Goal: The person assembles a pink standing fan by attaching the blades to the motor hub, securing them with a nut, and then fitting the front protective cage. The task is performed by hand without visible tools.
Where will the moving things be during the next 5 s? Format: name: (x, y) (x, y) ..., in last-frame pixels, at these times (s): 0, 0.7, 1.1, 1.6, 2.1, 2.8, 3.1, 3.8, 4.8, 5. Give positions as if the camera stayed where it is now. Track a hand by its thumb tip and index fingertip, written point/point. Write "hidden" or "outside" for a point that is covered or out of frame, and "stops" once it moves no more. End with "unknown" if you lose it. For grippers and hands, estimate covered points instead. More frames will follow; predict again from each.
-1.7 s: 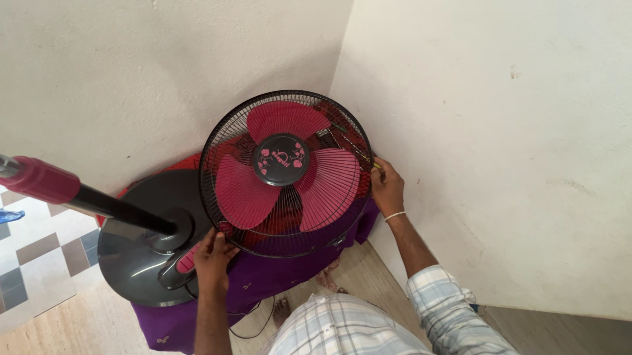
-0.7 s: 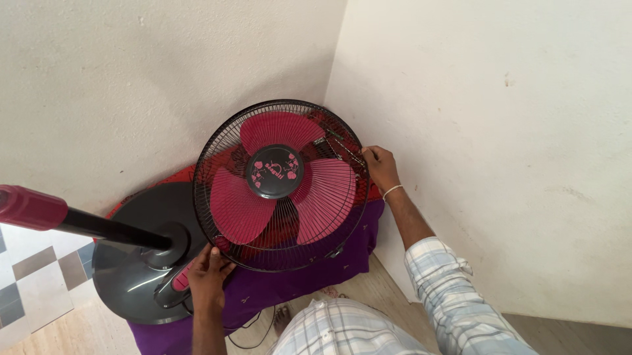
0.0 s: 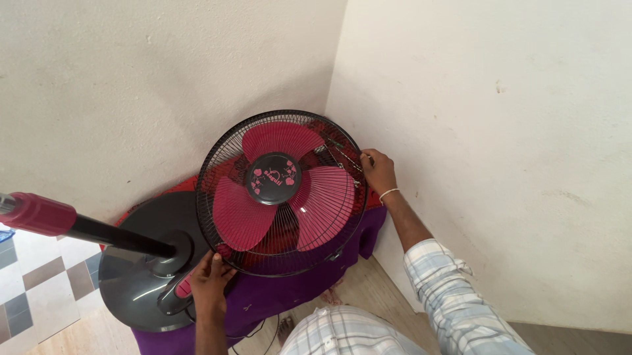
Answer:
black fan guard rim ring: (280, 193) (280, 195) (280, 198) (284, 197) (288, 197) (290, 192) (286, 193) (285, 196) (299, 183) (299, 186)
caged fan head with pink blades: (274, 181) (273, 182) (270, 182) (272, 180) (273, 181) (269, 180) (267, 182) (273, 183) (287, 173) (287, 175)
left hand: (217, 255)/(218, 247) (217, 255)/(218, 250) (215, 257)/(217, 252) (216, 255)/(219, 249) (218, 255)/(222, 247) (220, 253)/(221, 246) (219, 256)/(221, 249) (217, 252)/(216, 245) (220, 230)/(219, 217) (220, 231)/(219, 217)
right hand: (363, 154)/(362, 152) (360, 155)/(358, 149) (358, 155)/(357, 149) (360, 150)/(360, 146) (359, 154)/(360, 147) (364, 153)/(359, 140) (359, 150)/(356, 136) (355, 163)/(358, 149) (381, 172)/(381, 168) (378, 175)/(380, 170)

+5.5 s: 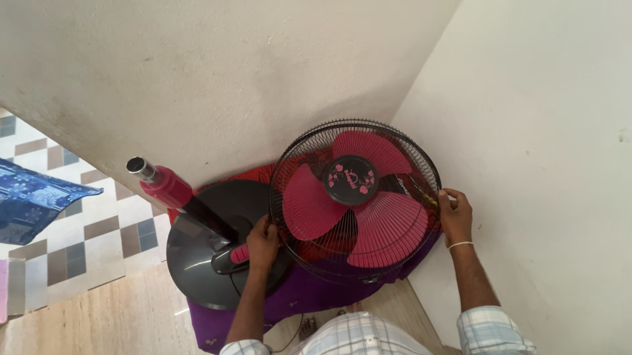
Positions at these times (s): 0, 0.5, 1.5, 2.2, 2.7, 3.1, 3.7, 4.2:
black fan guard rim ring: (354, 201) (349, 202) (357, 196) (359, 192) (359, 187) (362, 190) (362, 196) (361, 199)
left hand: (271, 225)/(273, 214) (265, 223)/(262, 213) (266, 207)/(271, 201) (283, 185)/(272, 172) (285, 204)/(269, 181) (289, 202)/(273, 184) (272, 184)/(268, 185) (274, 179)/(272, 188)
right hand: (440, 193)/(441, 193) (434, 183)/(435, 180) (449, 188)/(450, 179) (449, 188)/(449, 182) (451, 183)/(448, 177) (457, 187)/(453, 177) (455, 192)/(452, 186) (449, 192)/(446, 187)

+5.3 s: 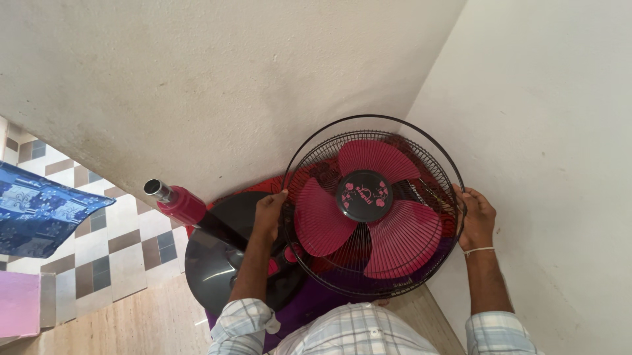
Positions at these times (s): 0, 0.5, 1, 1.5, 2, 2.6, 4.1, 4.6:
black fan guard rim ring: (373, 205) (374, 203) (371, 198) (370, 186) (373, 186) (370, 191) (374, 202) (373, 203)
left hand: (285, 191)/(287, 197) (293, 195)/(289, 195) (294, 191)/(290, 195) (299, 187)/(289, 184) (296, 186)/(289, 184) (288, 179)/(283, 182) (287, 177)/(286, 181) (289, 177)/(291, 179)
right hand: (466, 194)/(461, 189) (466, 193)/(461, 189) (468, 192)/(464, 191) (468, 192)/(463, 188) (475, 187)/(473, 187) (463, 206)/(468, 189) (470, 222)/(459, 231) (468, 223)/(454, 220)

